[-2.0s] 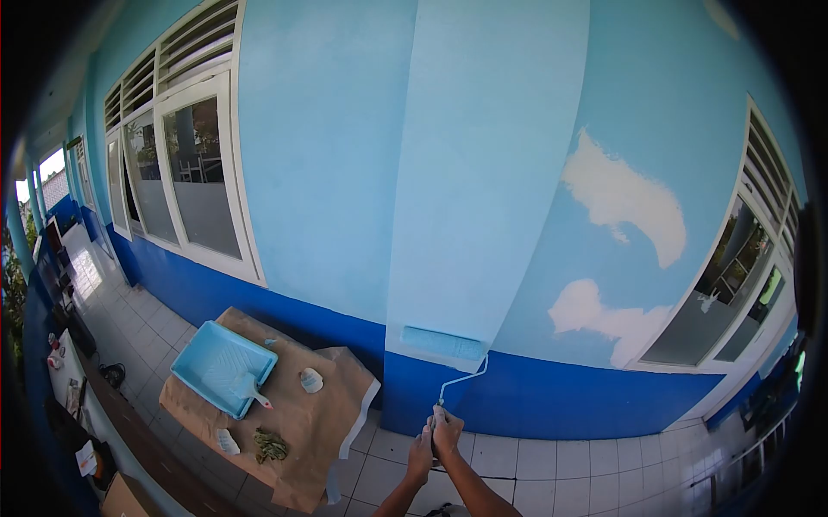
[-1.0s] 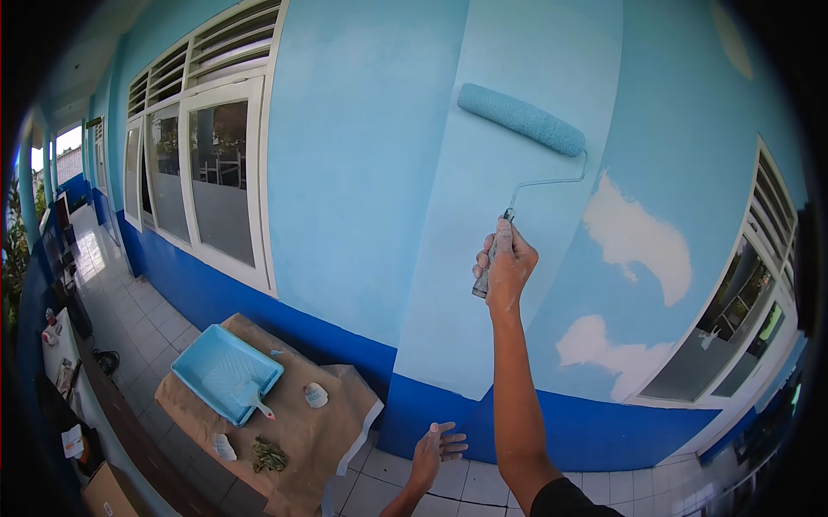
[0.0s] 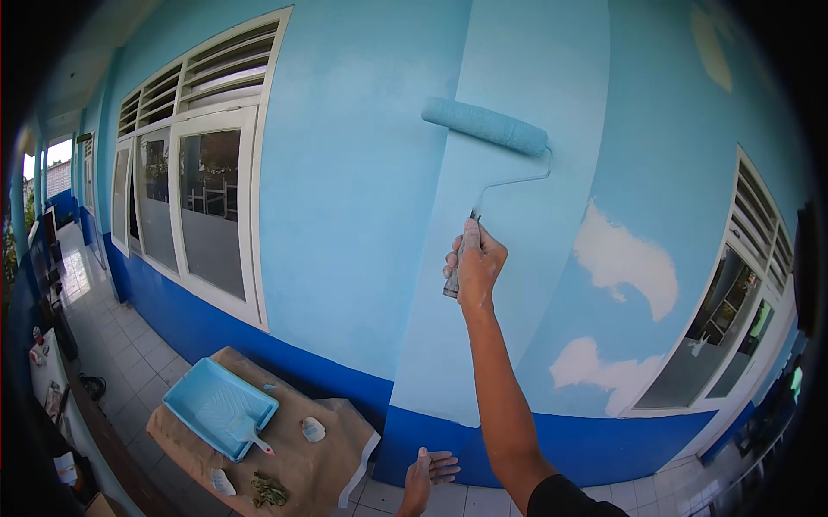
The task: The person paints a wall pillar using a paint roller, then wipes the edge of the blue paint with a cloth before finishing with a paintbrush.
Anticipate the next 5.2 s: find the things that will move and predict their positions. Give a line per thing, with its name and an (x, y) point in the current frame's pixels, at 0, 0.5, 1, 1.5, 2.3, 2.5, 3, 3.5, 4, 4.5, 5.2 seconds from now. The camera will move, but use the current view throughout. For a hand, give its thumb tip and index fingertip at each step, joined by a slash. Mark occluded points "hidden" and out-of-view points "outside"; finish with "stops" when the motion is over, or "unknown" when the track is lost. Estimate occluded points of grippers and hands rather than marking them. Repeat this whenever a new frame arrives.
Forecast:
light blue paint roller: (485, 125) (512, 23) (469, 211) (473, 358) (468, 385) (451, 381) (435, 392) (471, 386) (425, 390) (419, 395) (396, 400)
left hand: (420, 446)/(449, 456) (409, 446)/(438, 455) (403, 462)/(432, 468) (412, 485)/(432, 492) (485, 501)/(488, 504) (474, 493)/(471, 493) (450, 454)/(436, 440) (445, 456)/(437, 442) (434, 455)/(429, 441) stops
right hand: (470, 222)/(457, 236) (504, 79)/(497, 91) (468, 311)/(460, 304) (495, 431)/(489, 432) (518, 437)/(515, 428) (509, 429)/(505, 425) (497, 417)/(500, 405) (535, 423)/(541, 411) (491, 420)/(495, 408) (481, 426)/(483, 415) (457, 421)/(461, 409)

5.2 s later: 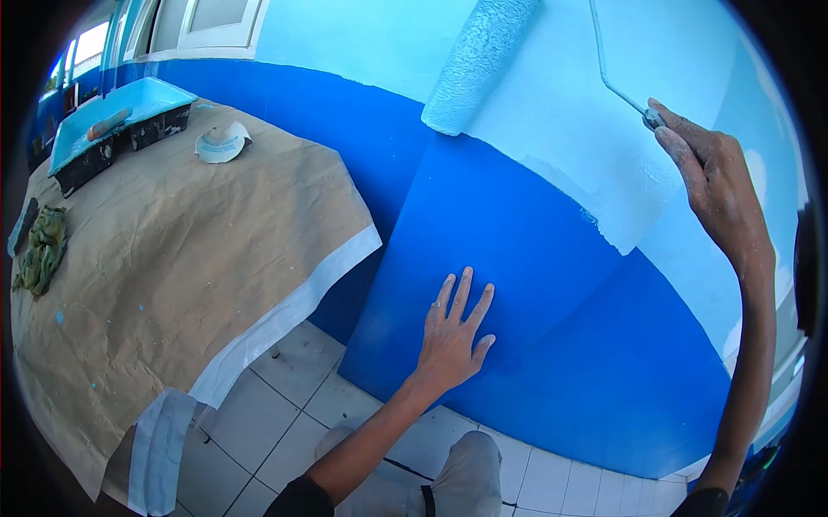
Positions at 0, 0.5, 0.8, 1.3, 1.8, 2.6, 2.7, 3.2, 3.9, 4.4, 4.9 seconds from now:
light blue paint roller: (480, 56) (611, 125) (634, 145) (580, 111) (666, 177) (568, 76) (570, 82) (594, 94) (597, 123) hidden hidden
right hand: (663, 136)/(659, 121) (747, 241)/(743, 217) (758, 263)/(756, 239) (732, 212)/(726, 189) (771, 292)/(769, 271) (707, 193)/(699, 174) (711, 195)/(704, 180) (678, 252)/(676, 227) (450, 302)/(471, 266) (557, 73)/(574, 58) (628, 227)/(640, 198)

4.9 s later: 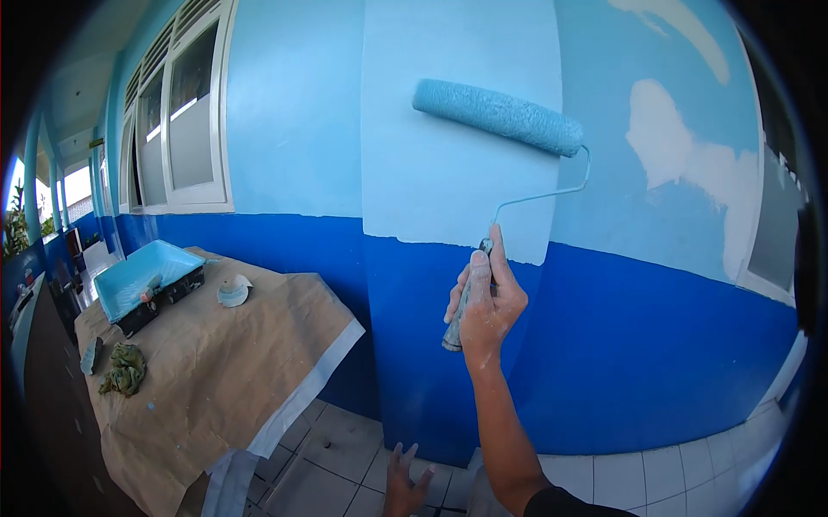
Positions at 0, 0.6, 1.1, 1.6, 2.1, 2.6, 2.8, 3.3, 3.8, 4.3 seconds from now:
light blue paint roller: (498, 116) (532, 148) (549, 134) (517, 220) (532, 147) (178, 172) (144, 207) (144, 272) stops
yellow-green cloth rag: (124, 370) (124, 370) (124, 370) (124, 370) (124, 370) (124, 370) (124, 370) (126, 359) (111, 401) (424, 443)
left hand: (434, 467)/(414, 446) (455, 473)/(436, 449) (494, 458)/(472, 437) (501, 464)/(480, 444) (446, 474)/(418, 454) outside/(212, 498) (142, 430)/(121, 402) (124, 368)/(116, 360) (74, 358)/(81, 367) (404, 469)/(394, 443)
right hand: (479, 257)/(490, 227) (536, 296)/(540, 266) (587, 284)/(582, 253) (568, 359)/(563, 332) (571, 334)/(565, 299) (231, 261)/(225, 236) (175, 229)/(174, 221) (169, 259)/(171, 262) (190, 266)/(197, 255) (457, 450)/(440, 436)

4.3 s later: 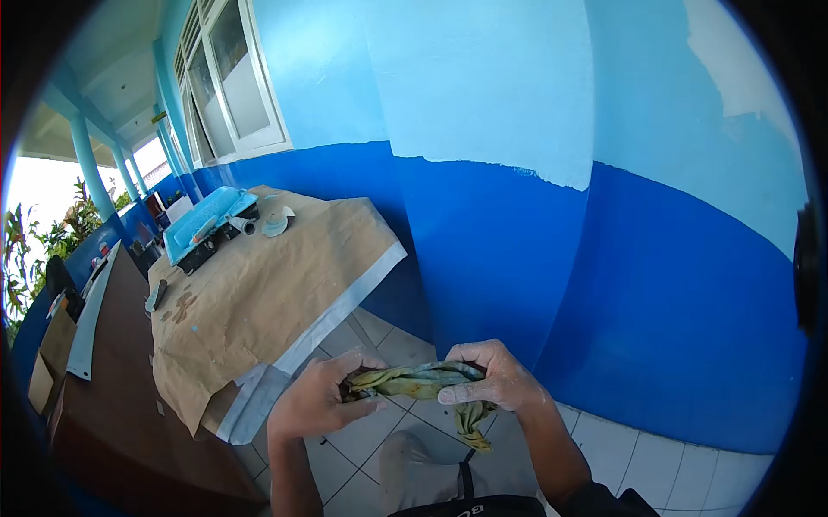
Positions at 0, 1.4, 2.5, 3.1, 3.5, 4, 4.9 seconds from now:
yellow-green cloth rag: (417, 383) (492, 380) (445, 325) (427, 318) (395, 265) (373, 181) (393, 166)
left hand: (381, 405)/(377, 376) (501, 392)/(491, 394) (435, 371)/(456, 351) (425, 330)/(431, 330) (376, 252)/(388, 249) (379, 181)/(381, 176) (395, 171)/(394, 161)
right hand: (441, 399)/(435, 379) (490, 339)/(493, 342) (409, 339)/(405, 322) (439, 307)/(427, 307) (420, 282)/(420, 269) (461, 244)/(463, 238) (453, 245)/(459, 241)

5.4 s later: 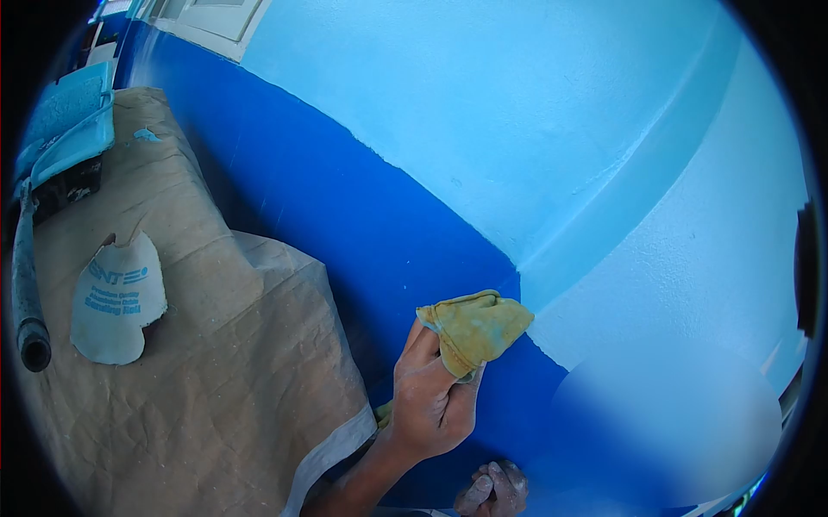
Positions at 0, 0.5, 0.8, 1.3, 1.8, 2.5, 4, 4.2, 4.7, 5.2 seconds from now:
yellow-green cloth rag: (476, 331) (478, 355) (482, 362) (492, 371) (507, 384) (524, 401) (571, 441) (575, 447) (589, 457) (596, 467)
left hand: (480, 353)/(492, 329) (474, 380)/(495, 356) (477, 383)/(498, 361) (486, 389)/(506, 364) (507, 401)/(517, 382) (521, 415)/(540, 394) (565, 449)/(588, 434) (571, 455)/(595, 435) (584, 464)/(605, 449) (593, 473)/(611, 459)
right hand: (489, 477)/(492, 465) (485, 473)/(491, 461) (489, 477)/(492, 465) (483, 477)/(489, 465) (483, 477)/(491, 465) (486, 477)/(491, 466) (519, 499)/(521, 490) (528, 501)/(532, 493) (544, 505)/(545, 498) (551, 510)/(554, 504)

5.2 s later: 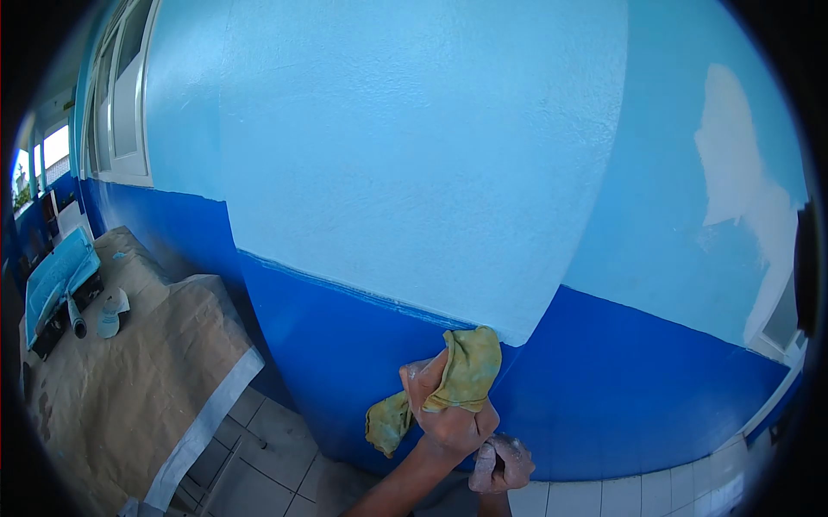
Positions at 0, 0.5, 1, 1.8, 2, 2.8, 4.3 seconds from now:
yellow-green cloth rag: (466, 370) (510, 373) (548, 453) (470, 510) outside (315, 490) outside
left hand: (473, 380)/(481, 355) (513, 386)/(527, 359) (541, 459)/(548, 433) (462, 493)/(459, 474) (467, 504)/(466, 477) (275, 435)/(290, 434) (326, 516)/(338, 508)
right hand: (487, 444)/(490, 435) (529, 456)/(529, 448) (569, 470)/(557, 456) (538, 496)/(523, 505) (463, 511)/(439, 512) outside (347, 489)/(332, 483)

